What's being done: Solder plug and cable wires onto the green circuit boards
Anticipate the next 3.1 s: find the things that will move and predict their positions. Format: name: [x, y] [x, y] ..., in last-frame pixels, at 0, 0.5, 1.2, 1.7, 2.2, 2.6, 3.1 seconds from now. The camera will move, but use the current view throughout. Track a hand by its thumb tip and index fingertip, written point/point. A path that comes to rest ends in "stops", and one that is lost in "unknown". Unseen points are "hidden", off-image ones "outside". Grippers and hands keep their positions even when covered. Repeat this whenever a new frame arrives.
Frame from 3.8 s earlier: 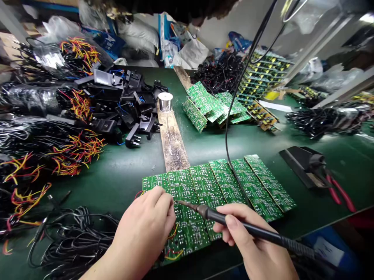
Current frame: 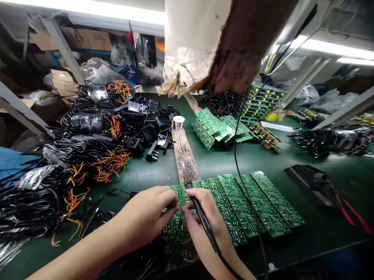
black soldering iron: [202, 216] [239, 215] [234, 211] [233, 215] [231, 189] [222, 186] [222, 185]
left hand: [176, 205]/[173, 211] [180, 192]/[179, 197] [179, 193]/[177, 198] [179, 193]/[177, 199] [179, 192]/[178, 199] [179, 193]/[178, 199] [180, 191]/[179, 196]
right hand: [191, 205]/[186, 193] [227, 210]/[220, 202] [221, 206]/[214, 204] [219, 209]/[212, 206] [218, 182]/[213, 179] [209, 179]/[205, 175] [209, 178]/[205, 174]

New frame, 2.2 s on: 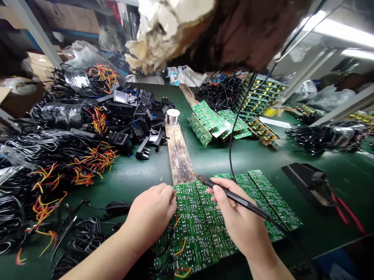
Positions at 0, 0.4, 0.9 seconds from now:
black soldering iron: [229, 194] [220, 191] [219, 189]
right hand: [215, 186]/[209, 181] [205, 182]/[200, 176] [205, 181]/[201, 175]

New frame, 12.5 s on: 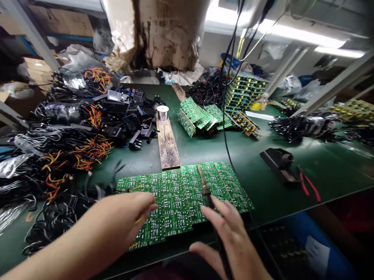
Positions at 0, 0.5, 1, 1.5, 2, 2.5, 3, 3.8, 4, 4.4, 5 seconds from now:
black soldering iron: [212, 210] [196, 214] [220, 213] [262, 230] [181, 227] [182, 223] [183, 220] [217, 239] [230, 255] [224, 253] [228, 254]
black cable with red and yellow leads: [137, 222] [85, 252] [82, 249] [81, 264] [75, 269] [73, 268] [78, 263] [78, 272] [81, 268] stops
left hand: [153, 208]/[145, 221] [158, 217]/[159, 219] [148, 208]/[152, 204] [157, 226]/[161, 229] [157, 231]/[159, 237] [159, 229]/[156, 229] [159, 228]/[162, 229] [155, 228]/[156, 235] [157, 228]/[157, 236] stops
right hand: [200, 234]/[205, 205] [181, 227]/[186, 202] [208, 220]/[209, 201] [238, 230]/[238, 213] [171, 227]/[160, 210] [174, 228]/[165, 208] [174, 222]/[166, 203] [204, 233]/[198, 222] [219, 246]/[211, 237] [210, 243]/[203, 240] [217, 247]/[208, 237]

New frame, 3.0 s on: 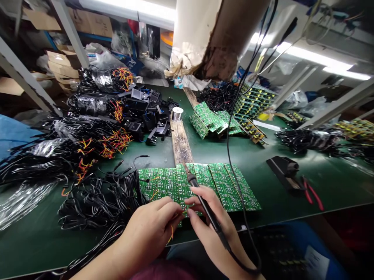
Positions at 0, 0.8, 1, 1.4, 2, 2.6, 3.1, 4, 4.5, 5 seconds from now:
black soldering iron: [205, 207] [233, 226] [245, 241] [240, 238] [245, 238] [229, 177] [211, 162] [240, 193] [247, 232] [243, 232]
black cable with red and yellow leads: [114, 233] [110, 243] [112, 240] [114, 240] [113, 239] [118, 233] [122, 227] [122, 228] [122, 227] [118, 232]
left hand: [179, 214]/[180, 217] [172, 215]/[172, 223] [174, 216]/[173, 224] [174, 217]/[173, 224] [174, 217]/[173, 225] [170, 217]/[174, 226] [173, 212]/[177, 220] [175, 216]/[177, 227] [176, 217]/[179, 224] [175, 219]/[178, 224]
right hand: [195, 209]/[191, 191] [221, 222]/[216, 211] [235, 233]/[227, 226] [228, 229]/[220, 228] [234, 232]/[226, 224] [216, 171]/[211, 168] [199, 157]/[197, 155] [228, 187]/[221, 183] [233, 226]/[226, 225] [231, 225]/[225, 223]

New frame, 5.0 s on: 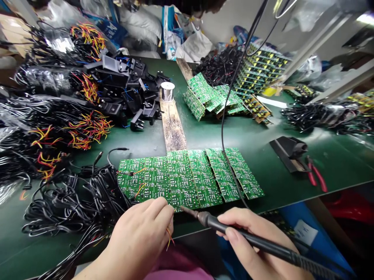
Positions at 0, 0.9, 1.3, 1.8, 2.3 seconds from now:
black soldering iron: [245, 236] [263, 222] [203, 197] [187, 197] [190, 193]
black cable with red and yellow leads: [93, 237] [165, 216] stops
black cable with red and yellow leads: hidden [155, 182] [168, 187] [164, 186] [164, 189]
left hand: [165, 214]/[169, 218] [161, 182]/[151, 194] [164, 198]/[163, 203] [159, 197]/[160, 203] [160, 189]/[162, 197]
right hand: [230, 226]/[223, 224] [254, 214]/[243, 207] [189, 197]/[190, 181] [179, 192]/[173, 180] [174, 192]/[176, 174]

